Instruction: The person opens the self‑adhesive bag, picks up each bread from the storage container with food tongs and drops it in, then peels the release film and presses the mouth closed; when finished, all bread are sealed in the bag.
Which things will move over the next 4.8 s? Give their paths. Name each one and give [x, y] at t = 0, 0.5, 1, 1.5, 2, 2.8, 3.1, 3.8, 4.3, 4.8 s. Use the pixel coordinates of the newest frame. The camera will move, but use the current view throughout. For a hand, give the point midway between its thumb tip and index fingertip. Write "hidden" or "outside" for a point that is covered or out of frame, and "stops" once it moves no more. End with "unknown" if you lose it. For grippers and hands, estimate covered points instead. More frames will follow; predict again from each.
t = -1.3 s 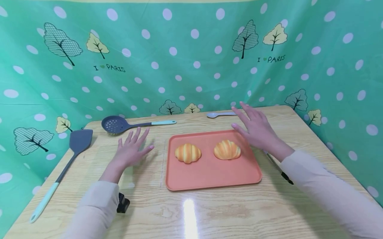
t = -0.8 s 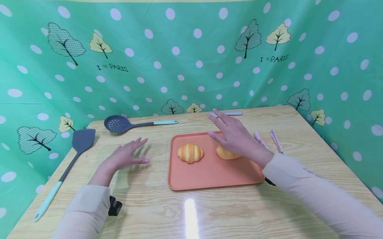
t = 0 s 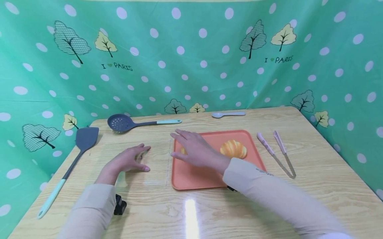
left hand: [147, 159] [146, 161] [145, 160] [144, 159] [145, 158] [145, 159] [146, 158] [144, 161] [142, 162] [140, 156]
right hand: [168, 144] [162, 155] [159, 158] [158, 159] [163, 166] stops

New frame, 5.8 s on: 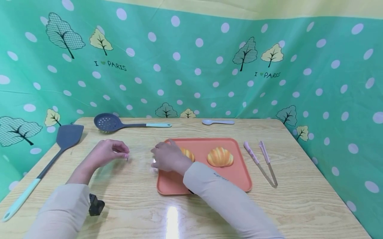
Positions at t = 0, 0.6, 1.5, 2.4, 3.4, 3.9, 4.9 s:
food tongs with pink tips: [263, 163] [263, 163] [263, 163] [263, 163] [265, 164] [268, 157] [262, 144]
right hand: [148, 159] [170, 140] [233, 132] [262, 148] [261, 159] [263, 152] [256, 145]

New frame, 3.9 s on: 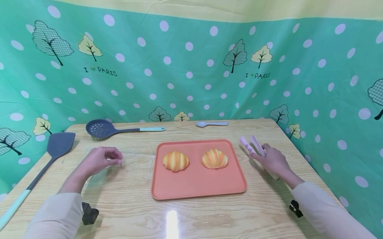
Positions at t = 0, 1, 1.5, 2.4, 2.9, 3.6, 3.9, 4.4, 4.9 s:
food tongs with pink tips: [259, 157] [252, 145] [243, 147] [237, 151] [238, 151] [236, 151] [236, 154] [237, 155] [231, 152]
croissant with orange stripes: [215, 159] [215, 159] [215, 159] [215, 159] [215, 159] [215, 160] [215, 160] [215, 159] [209, 154]
right hand: [256, 152] [249, 145] [239, 148] [231, 154] [230, 155] [229, 155] [229, 157] [231, 158] [227, 154]

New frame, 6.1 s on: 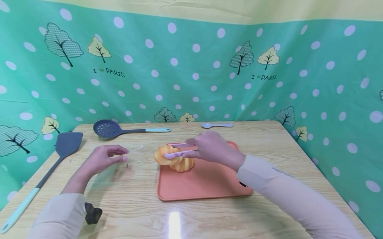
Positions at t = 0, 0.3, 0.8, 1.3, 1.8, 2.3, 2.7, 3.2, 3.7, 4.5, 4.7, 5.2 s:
food tongs with pink tips: [190, 149] [188, 147] [181, 145] [167, 149] [153, 156] [145, 156] [138, 161] [141, 159] [158, 154] [194, 147] [199, 149] [205, 155]
croissant with orange stripes: [168, 155] [166, 154] [159, 152] [150, 157] [135, 164] [126, 166] [120, 171] stops
right hand: [182, 153] [180, 150] [175, 150] [161, 154] [146, 159] [138, 161] [132, 166] [138, 165] [154, 159] [188, 149] [193, 151] [197, 157]

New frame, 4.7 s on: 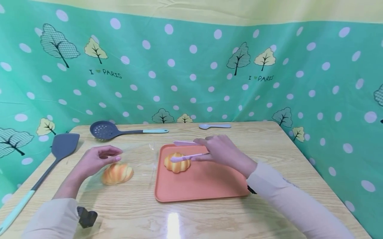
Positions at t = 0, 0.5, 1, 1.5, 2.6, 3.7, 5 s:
food tongs with pink tips: [196, 150] [202, 155] [202, 157] [202, 157] [201, 160] [172, 152] [159, 153]
croissant with orange stripes: [177, 163] [177, 163] [177, 163] [177, 162] [177, 161] [149, 155] [135, 157]
right hand: [191, 152] [194, 158] [194, 160] [194, 161] [193, 163] [163, 156] [153, 157]

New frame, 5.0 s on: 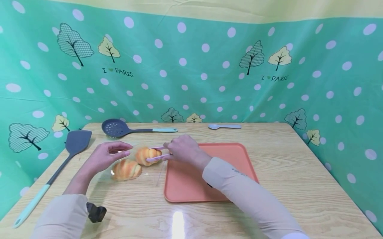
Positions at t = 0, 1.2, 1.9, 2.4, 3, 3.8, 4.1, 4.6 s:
food tongs with pink tips: [169, 152] [166, 153] [163, 151] [157, 149] [153, 150] [160, 151] stops
croissant with orange stripes: [148, 157] [146, 156] [142, 154] [139, 153] [138, 151] [139, 155] stops
left hand: [127, 151] [128, 151] [129, 151] [129, 150] [130, 151] [130, 150] [131, 153] [130, 159]
right hand: [163, 156] [160, 157] [157, 155] [152, 153] [149, 154] [156, 156] stops

